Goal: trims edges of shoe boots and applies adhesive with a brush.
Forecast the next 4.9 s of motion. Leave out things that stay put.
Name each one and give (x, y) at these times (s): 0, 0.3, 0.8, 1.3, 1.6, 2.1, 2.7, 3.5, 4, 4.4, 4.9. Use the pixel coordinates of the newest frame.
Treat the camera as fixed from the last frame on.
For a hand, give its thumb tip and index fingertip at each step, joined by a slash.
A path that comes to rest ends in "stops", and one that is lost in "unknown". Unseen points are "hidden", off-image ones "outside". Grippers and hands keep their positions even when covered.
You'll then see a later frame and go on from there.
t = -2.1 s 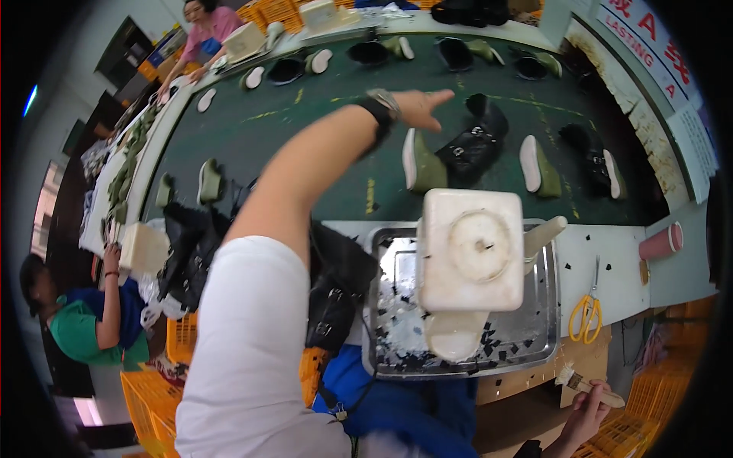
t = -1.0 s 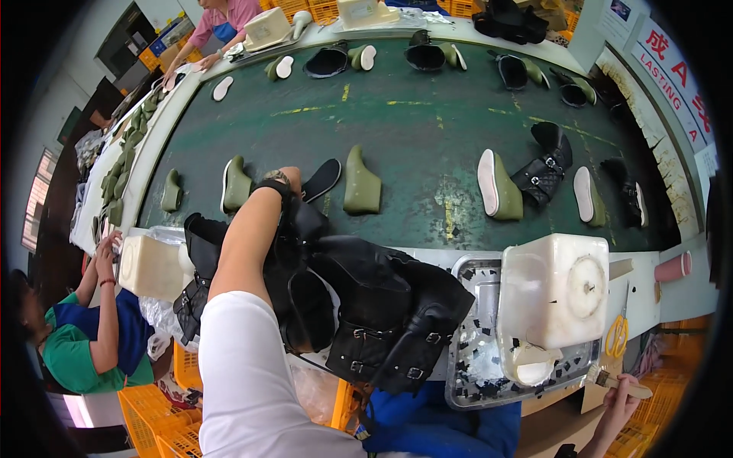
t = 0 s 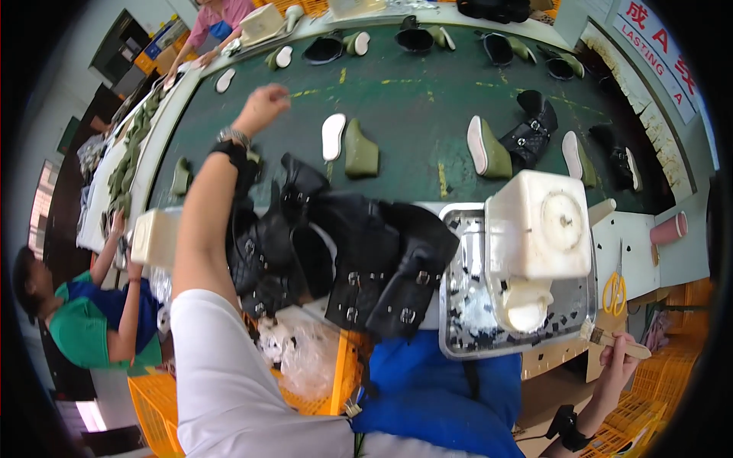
wooden glue brush: (613, 341) (614, 345) (607, 353) (595, 338) (597, 342) (597, 346) (600, 349) (545, 307) (569, 301) (548, 315) (544, 298)
black buckled boot upper: (261, 246) (261, 246) (251, 237) (360, 247) (376, 255) (341, 299) stops
black buckled boot upper: (300, 187) (300, 187) (300, 187) (300, 187) (300, 187) (302, 175) (200, 92) (424, 347) (433, 353) (438, 356) (456, 346)
left hand: (285, 103)/(285, 96) (260, 174)/(259, 148) (260, 260)/(224, 211) (356, 288)/(327, 230) (378, 291)/(351, 229) (300, 191)/(284, 155) (194, 101)/(188, 83) (403, 383)/(410, 323) (412, 381)/(426, 323) (407, 386)/(429, 325) (425, 384)/(435, 330)
right hand: (622, 337)/(617, 335) (624, 343)/(619, 340) (619, 349)/(613, 345) (606, 335)/(598, 328) (606, 339)/(599, 334) (607, 343)/(601, 338) (610, 345)/(603, 339) (540, 310)/(539, 307) (560, 303)/(556, 302) (528, 318)/(527, 314) (528, 300)/(529, 296)

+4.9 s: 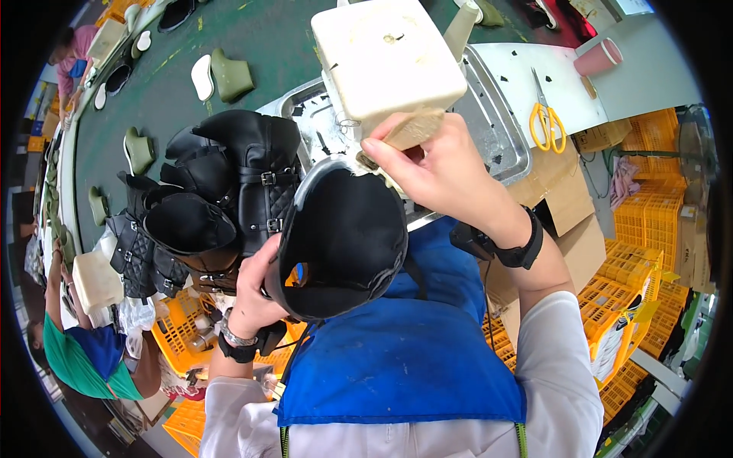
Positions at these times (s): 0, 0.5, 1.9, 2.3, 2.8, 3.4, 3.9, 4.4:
wooden glue brush: (399, 140) (409, 120) (406, 157) (386, 149) (414, 222) (459, 129) (444, 166) (468, 125)
black buckled boot upper: (337, 240) (349, 243) (282, 207) (285, 211) (266, 200) (225, 210) (274, 255) (313, 265)
left hand: (316, 298)/(290, 232) (321, 295)/(299, 257) (287, 263)/(265, 231) (286, 264)/(269, 232) (276, 250)/(246, 223) (268, 273)/(157, 228) (204, 238)/(285, 241) (241, 224)/(327, 229)
right hand: (370, 149)/(376, 145) (385, 132)/(401, 135) (383, 159)/(382, 160) (363, 153)/(366, 148) (377, 239)/(379, 234) (453, 126)/(434, 128) (439, 165)/(436, 165) (454, 120)/(442, 131)

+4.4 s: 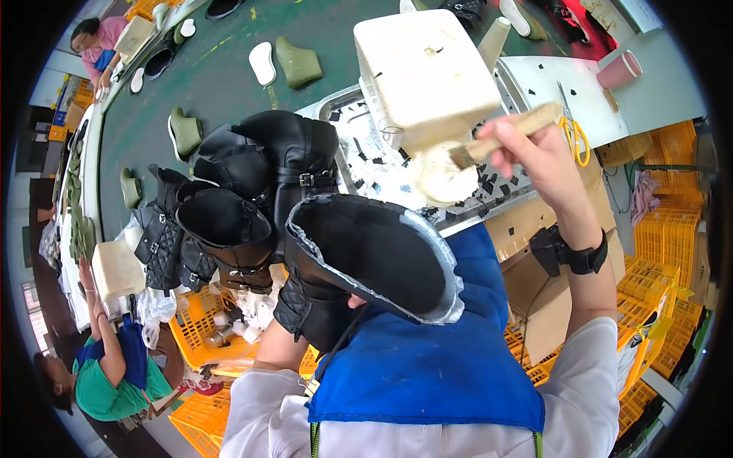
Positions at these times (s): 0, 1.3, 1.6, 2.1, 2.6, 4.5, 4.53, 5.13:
wooden glue brush: (502, 137) (447, 126) (524, 114) (571, 180) (567, 171) (488, 162) (491, 157) (451, 167)
black buckled boot upper: (228, 235) (228, 235) hidden hidden hidden (344, 265) (346, 262) (339, 268)
black buckled boot upper: (349, 266) (335, 260) (266, 242) outside (372, 20) (422, 1) stops
left hand: (278, 223)/(362, 232) (228, 237)/(303, 220) (191, 236)/(266, 201) outside (366, 38)/(362, 2) (296, 297)/(327, 266) (299, 296)/(331, 265) (292, 312)/(322, 258)
right hand: (489, 133)/(477, 142) (419, 135)/(424, 151) (517, 99)/(492, 110) (577, 171)/(557, 170) (570, 167)/(557, 163) (476, 164)/(478, 166) (476, 160)/(477, 163) (418, 178)/(420, 175)

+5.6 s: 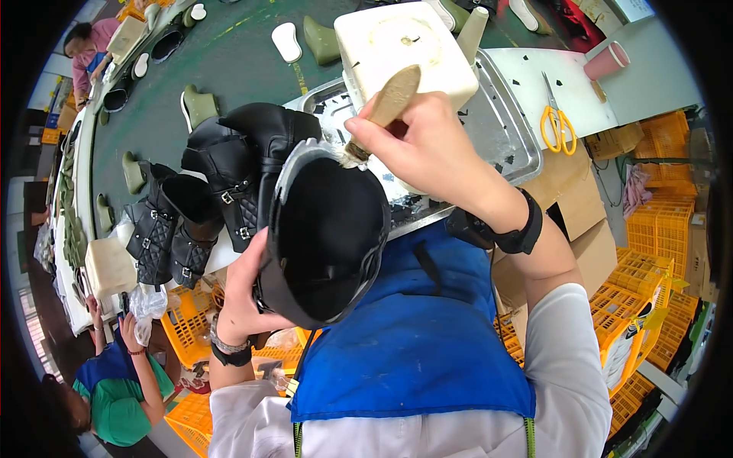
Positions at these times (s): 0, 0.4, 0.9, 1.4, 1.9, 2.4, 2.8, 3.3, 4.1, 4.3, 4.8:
wooden glue brush: (380, 114) (365, 89) (366, 103) (350, 144) (360, 119) (334, 152) (337, 157) (407, 75) (349, 122) (298, 156) (308, 156)
black buckled boot upper: (317, 235) (312, 226) (314, 228) (259, 188) (264, 184) (233, 163) (227, 163) (199, 179) (278, 282) (272, 291) (269, 297)
left hand: (308, 317)/(273, 227) (308, 287)/(292, 239) (304, 292)/(287, 237) (261, 247)/(239, 208) (273, 250)/(246, 209) (230, 220)/(206, 188) (228, 217)/(219, 198) (228, 239)/(153, 188) (213, 280)/(284, 247) (226, 270)/(299, 231) (205, 281)/(271, 243)
right hand: (355, 130)/(365, 128) (335, 106)/(348, 104) (341, 110)/(347, 110) (326, 158)/(336, 155) (335, 118)/(337, 121) (302, 167)/(309, 164) (312, 167)/(315, 165) (413, 52)/(394, 70) (334, 103)/(323, 125) (272, 160)/(271, 165) (284, 181)/(301, 173)

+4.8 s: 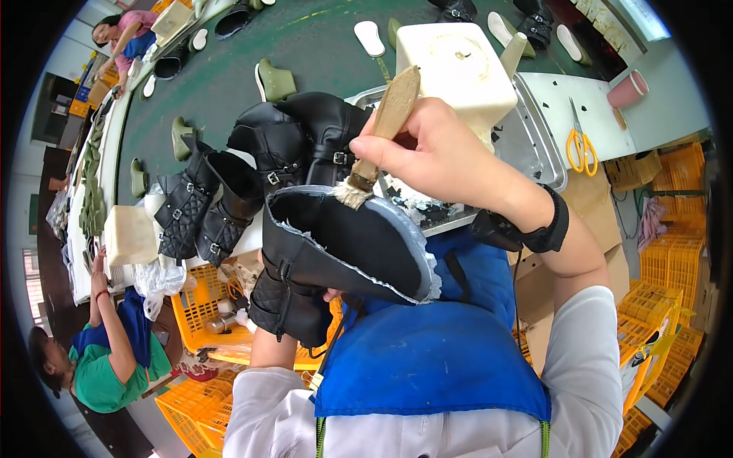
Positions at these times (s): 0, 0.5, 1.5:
wooden glue brush: (380, 135) (411, 130) (555, 175)
black buckled boot upper: (326, 258) (337, 259) (338, 55)
left hand: (264, 233)/(336, 207) (254, 191)/(330, 161) (338, 61)/(332, 37)
right hand: (358, 152)/(369, 151) (393, 135)/(398, 146) (554, 163)/(542, 165)

